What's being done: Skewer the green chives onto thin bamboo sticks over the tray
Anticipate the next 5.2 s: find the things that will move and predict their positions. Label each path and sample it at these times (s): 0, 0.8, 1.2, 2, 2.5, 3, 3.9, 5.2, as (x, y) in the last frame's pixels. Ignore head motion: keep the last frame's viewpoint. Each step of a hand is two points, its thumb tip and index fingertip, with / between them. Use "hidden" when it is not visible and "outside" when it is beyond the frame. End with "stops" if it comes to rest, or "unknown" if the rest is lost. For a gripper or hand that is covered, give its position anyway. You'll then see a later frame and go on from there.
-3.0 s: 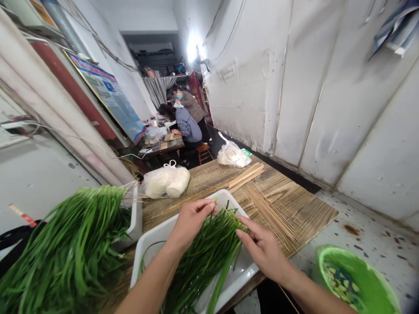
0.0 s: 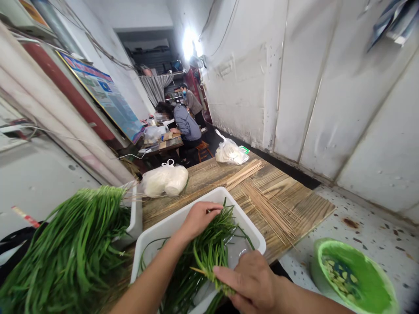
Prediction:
bamboo skewer of green chives: (211, 263) (218, 255) (220, 253) (218, 225) (218, 225) (218, 225) (219, 226) (224, 227)
left hand: (219, 211)/(223, 209) (194, 209)/(196, 207) (224, 214)/(225, 213) (216, 202)/(218, 195) (217, 202)/(221, 203) (217, 201)/(221, 198) (217, 203)/(220, 196) (221, 206)/(227, 203)
right hand: (231, 292)/(215, 272) (240, 285)/(228, 261) (246, 285)/(236, 260) (232, 220)/(226, 208) (233, 221)/(226, 209) (232, 220)/(226, 208) (233, 220)/(227, 207) (234, 217)/(228, 206)

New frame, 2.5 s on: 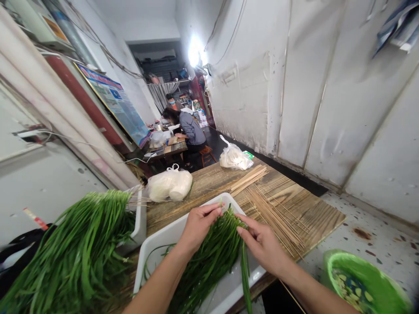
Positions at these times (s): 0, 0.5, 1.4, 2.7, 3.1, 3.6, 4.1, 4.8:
bamboo skewer of green chives: (224, 234) (224, 233) (225, 234) (229, 235) (217, 265) (226, 278) (225, 275) (233, 242)
left hand: (223, 209)/(226, 210) (223, 208)/(226, 204) (223, 210)/(225, 202) (227, 214)/(233, 210) (217, 214)/(223, 212) (223, 233)/(221, 233) (217, 228)/(216, 230) (216, 225)/(218, 226)
right hand: (239, 229)/(232, 216) (239, 228)/(231, 216) (239, 229)/(233, 214) (241, 226)/(234, 213) (234, 292)/(220, 265) outside/(226, 285) (243, 308)/(228, 282) (251, 249)/(241, 231)

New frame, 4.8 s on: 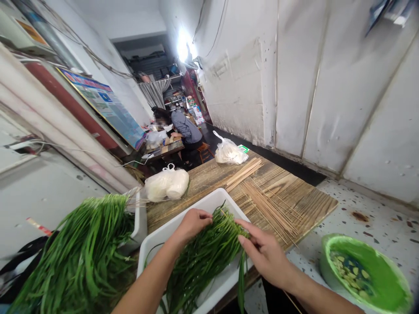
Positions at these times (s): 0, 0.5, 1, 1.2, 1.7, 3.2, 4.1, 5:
bamboo skewer of green chives: (225, 235) (221, 232) (222, 232) (222, 231) (221, 231) (222, 230) (223, 229) (217, 259)
left hand: (212, 220)/(214, 221) (207, 205)/(212, 199) (214, 207)/(221, 202) (211, 203)/(219, 201) (216, 208)/(221, 203) (216, 208)/(219, 205) (220, 213)/(225, 208) (218, 215)/(219, 218)
right hand: (242, 240)/(232, 224) (235, 228)/(229, 215) (234, 225)/(229, 213) (235, 227)/(230, 214) (235, 227)/(230, 214) (235, 228)/(229, 213) (236, 225)/(230, 211) (234, 290)/(219, 266)

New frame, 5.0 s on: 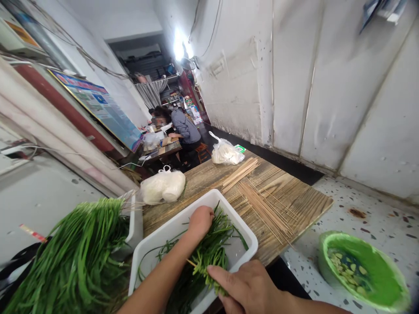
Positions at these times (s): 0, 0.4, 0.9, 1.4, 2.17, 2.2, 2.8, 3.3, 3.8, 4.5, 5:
bamboo skewer of green chives: (208, 263) (209, 259) (213, 232) stops
left hand: (214, 216)/(215, 219) (208, 216)/(211, 217) (206, 210)/(206, 208) (208, 206)/(210, 203) (208, 207)/(210, 203) (208, 207)/(210, 203) (211, 210)/(212, 205) (213, 211)/(216, 208) (208, 207)/(209, 204) stops
right hand: (225, 295)/(210, 270) (226, 287)/(212, 262) (228, 227)/(222, 216) (225, 226)/(219, 214) stops

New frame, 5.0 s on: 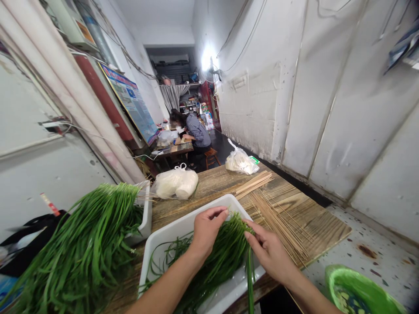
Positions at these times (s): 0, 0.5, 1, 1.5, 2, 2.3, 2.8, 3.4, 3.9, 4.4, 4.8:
left hand: (228, 211)/(227, 207) (228, 211)/(227, 208) (229, 212)/(227, 208) (229, 214)/(229, 210) (233, 216)/(234, 211) (233, 216)/(234, 213) (228, 210)/(229, 210) (229, 212)/(229, 208) (229, 212)/(229, 208) (231, 214)/(232, 211) (232, 215)/(236, 210)

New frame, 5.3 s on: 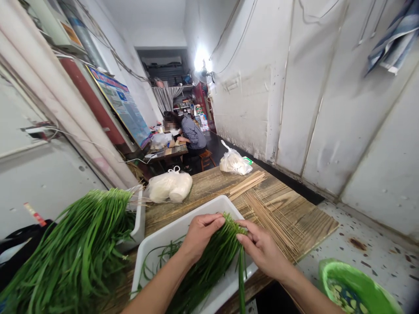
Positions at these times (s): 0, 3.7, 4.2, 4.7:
bamboo skewer of green chives: (227, 237) (242, 225) (237, 258) (233, 226)
single green chive stalk: hidden (141, 256) (168, 200) (176, 239)
left hand: (226, 220)/(228, 226) (130, 268)/(130, 272) (153, 186)/(155, 186) (216, 211)/(217, 219)
right hand: (239, 236)/(232, 227) (258, 232)/(257, 214) (262, 289)/(247, 269) (247, 227)/(240, 215)

